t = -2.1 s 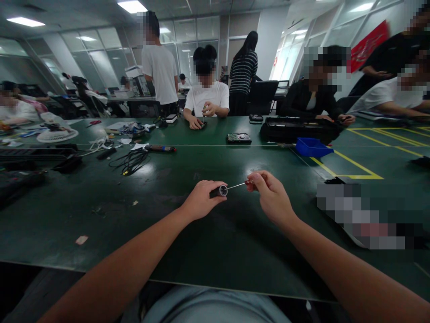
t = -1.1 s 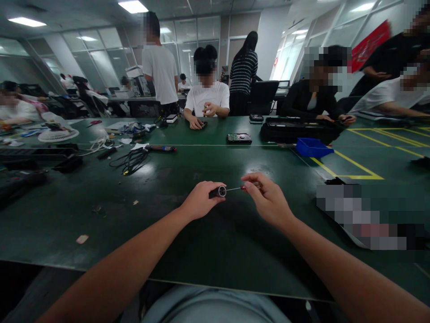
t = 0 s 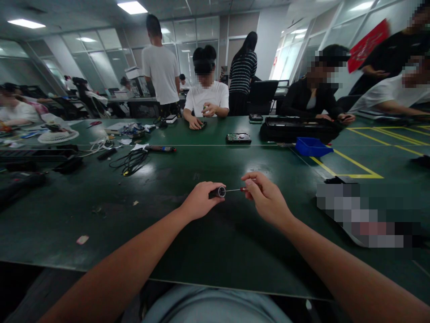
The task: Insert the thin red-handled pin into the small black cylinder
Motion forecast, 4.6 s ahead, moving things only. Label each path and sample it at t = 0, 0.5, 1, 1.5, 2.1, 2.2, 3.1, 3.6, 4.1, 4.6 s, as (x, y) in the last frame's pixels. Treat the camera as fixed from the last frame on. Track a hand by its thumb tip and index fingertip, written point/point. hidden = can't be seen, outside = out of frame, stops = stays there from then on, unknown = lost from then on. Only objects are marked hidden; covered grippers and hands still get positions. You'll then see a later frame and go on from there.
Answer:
small black cylinder with silver rim: (218, 192) (219, 192) (219, 191) (219, 192) (218, 192) (218, 192) (220, 189) (214, 184) (221, 201) hidden
thin red-handled pin tool: (243, 189) (244, 183) (245, 182) (243, 185) (242, 187) (241, 187) (247, 183) (249, 173) stops
left hand: (223, 198)/(227, 188) (224, 199)/(229, 188) (224, 198)/(228, 187) (225, 199)/(228, 188) (223, 199)/(226, 187) (223, 199)/(226, 187) (222, 195)/(227, 185) (219, 189)/(220, 180) (224, 201)/(227, 201) (228, 204)/(228, 202)
right hand: (246, 181)/(241, 181) (252, 170)/(246, 178) (253, 171)/(247, 177) (245, 177)/(246, 184) (246, 180)/(241, 183) (245, 182)/(241, 184) (252, 170)/(249, 180) (258, 169)/(253, 171) stops

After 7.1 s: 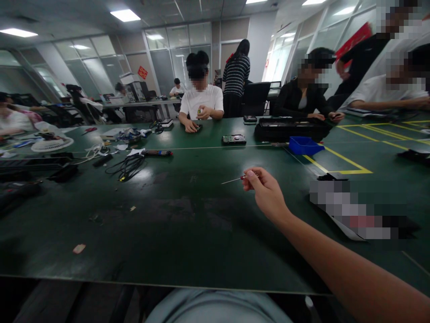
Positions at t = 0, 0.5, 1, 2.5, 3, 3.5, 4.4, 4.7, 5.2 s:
thin red-handled pin tool: (241, 178) (241, 178) (240, 179) (244, 185) (238, 182) (237, 184) (237, 187) stops
right hand: (247, 171)/(243, 175) (247, 172)/(243, 175) (246, 173)/(242, 176) (249, 172)/(245, 179) (242, 175)/(240, 178) (240, 177)/(241, 184) (240, 180)/(237, 185) (240, 184)/(235, 183) (240, 184)/(235, 180)

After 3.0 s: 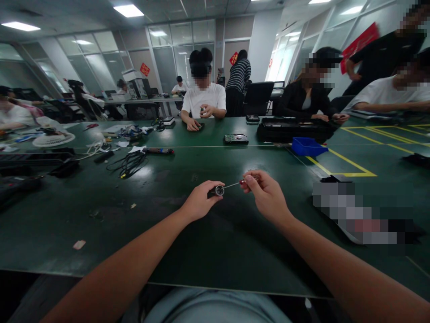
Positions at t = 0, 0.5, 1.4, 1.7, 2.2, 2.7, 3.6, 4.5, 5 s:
right hand: (245, 175)/(243, 178) (243, 177)/(244, 184) (243, 180)/(239, 185) (243, 184)/(238, 183) (242, 184)/(238, 180) (241, 185)/(238, 180) (249, 173)/(245, 178) (242, 179)/(244, 185) (243, 184)/(238, 187)

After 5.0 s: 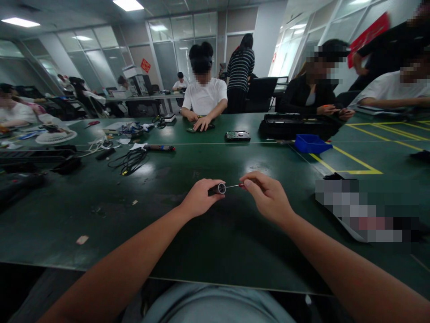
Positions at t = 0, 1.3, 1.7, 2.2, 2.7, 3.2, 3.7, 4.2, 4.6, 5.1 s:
right hand: (245, 181)/(240, 183) (245, 183)/(238, 177) (245, 181)/(242, 178) (250, 169)/(246, 175) (251, 170)/(246, 175) (244, 180)/(242, 183) (244, 180)/(240, 180) (242, 180)/(240, 177) (244, 180)/(240, 178) (239, 182)/(240, 178)

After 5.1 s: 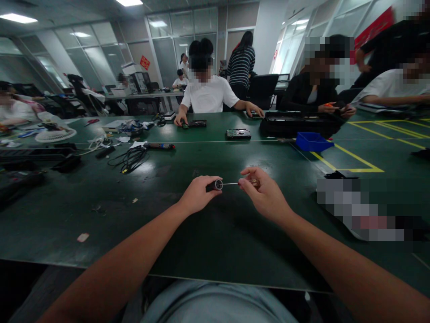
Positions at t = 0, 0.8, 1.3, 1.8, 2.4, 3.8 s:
small black cylinder with silver rim: (216, 185) (216, 186) (220, 187) (219, 187) (218, 187) (228, 196)
thin red-handled pin tool: (239, 183) (240, 186) (243, 178) (245, 176) (245, 178) (251, 174)
left hand: (220, 192)/(223, 180) (220, 192)/(223, 181) (223, 192)/(227, 181) (223, 194)/(227, 182) (221, 194)/(224, 187) (234, 201)/(232, 196)
right hand: (240, 180)/(240, 176) (244, 177)/(240, 179) (250, 166)/(247, 173) (252, 167)/(248, 172) (248, 171)/(246, 176) (256, 166)/(252, 170)

